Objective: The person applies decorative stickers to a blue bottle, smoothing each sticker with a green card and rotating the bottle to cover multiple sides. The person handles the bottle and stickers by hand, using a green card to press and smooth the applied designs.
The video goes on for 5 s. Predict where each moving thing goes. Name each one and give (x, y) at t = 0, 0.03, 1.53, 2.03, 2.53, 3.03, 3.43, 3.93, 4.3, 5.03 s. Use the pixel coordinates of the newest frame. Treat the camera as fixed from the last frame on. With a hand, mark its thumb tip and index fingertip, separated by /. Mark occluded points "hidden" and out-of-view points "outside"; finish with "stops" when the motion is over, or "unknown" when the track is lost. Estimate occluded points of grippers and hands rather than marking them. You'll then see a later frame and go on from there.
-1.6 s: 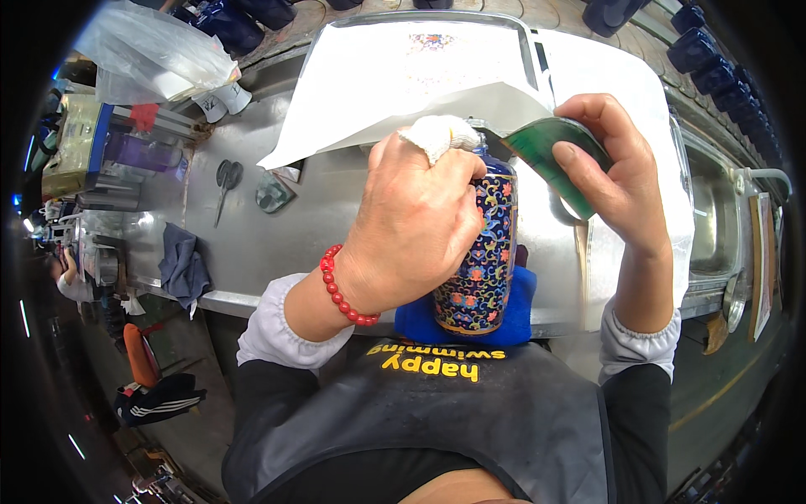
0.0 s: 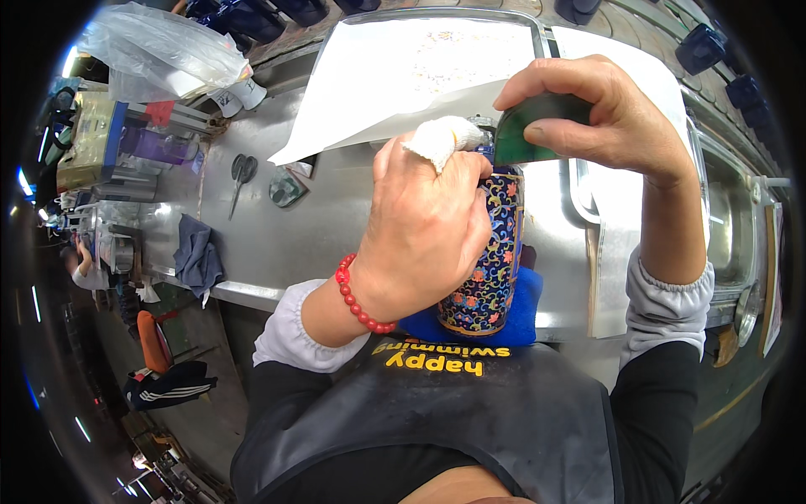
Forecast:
green smoothing card: (539, 129) (539, 128) (526, 124) (521, 125) (517, 124) (515, 131) (528, 120) (558, 161) hidden hidden
left hand: (474, 199)/(484, 172) (474, 198)/(484, 172) (464, 193)/(471, 174) (445, 184)/(459, 161) (443, 181)/(454, 157) (480, 185)/(464, 157) (477, 178)/(463, 156) (476, 167)/(466, 151) (475, 175)/(464, 151) (468, 170)/(466, 156)
right hand: (532, 137)/(507, 110) (532, 136)/(506, 111) (522, 137)/(492, 111) (516, 138)/(483, 113) (514, 132)/(479, 107) (507, 134)/(475, 110) (521, 112)/(502, 80) (563, 187)/(549, 146) (531, 213)/(496, 175) (535, 211)/(496, 174)

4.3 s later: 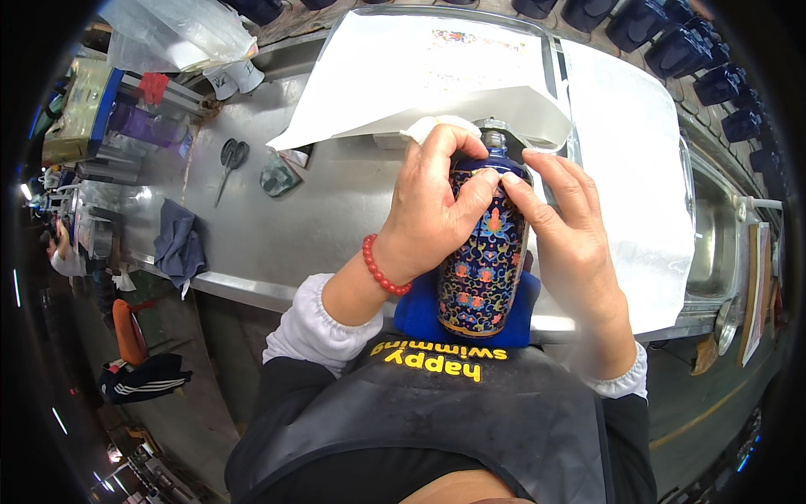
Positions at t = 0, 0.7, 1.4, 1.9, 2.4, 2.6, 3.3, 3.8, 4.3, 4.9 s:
left hand: (487, 177)/(478, 152) (479, 171)/(477, 157) (453, 182)/(463, 166) (473, 222)/(478, 175) (482, 233)/(477, 173) (485, 240)/(479, 174) (484, 251)/(478, 176) (475, 263)/(468, 163) (498, 281)/(483, 174) (479, 248)/(456, 153)
right hand: (536, 217)/(509, 178) (540, 216)/(509, 177) (539, 211)/(509, 171) (542, 218)/(510, 176) (540, 218)/(507, 176) (538, 218)/(503, 176) (537, 219)/(500, 176) (555, 211)/(523, 159) (566, 226)/(548, 173) (580, 238)/(571, 187)

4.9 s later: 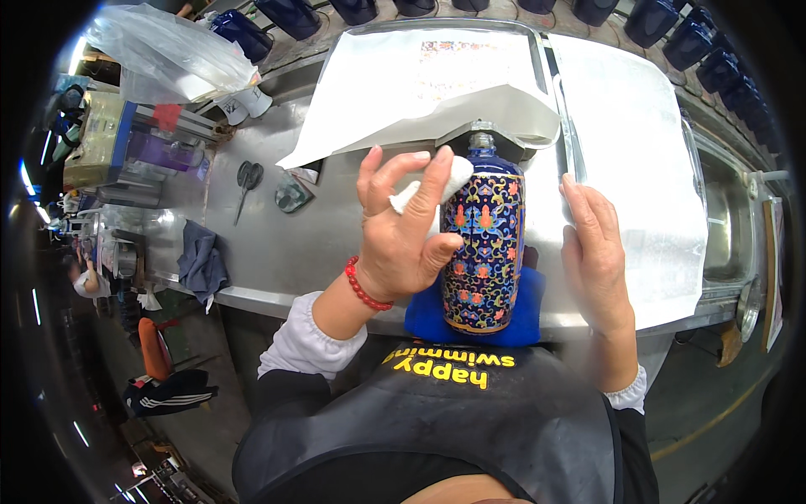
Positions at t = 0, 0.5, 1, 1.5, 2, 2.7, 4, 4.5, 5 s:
left hand: (471, 245)/(444, 157) (456, 231)/(436, 161) (500, 242)/(483, 168) (455, 222)/(430, 139) (478, 334)/(439, 219) (497, 326)/(464, 199) (502, 349)/(467, 218) (500, 350)/(466, 236) (497, 347)/(471, 246)
right hand: (581, 230)/(564, 179) (578, 234)/(564, 184) (572, 235)/(556, 188) (562, 244)/(559, 201) (535, 230)/(532, 208) (533, 255)/(498, 211) (523, 255)/(496, 211) (534, 255)/(501, 208) (521, 275)/(490, 242)

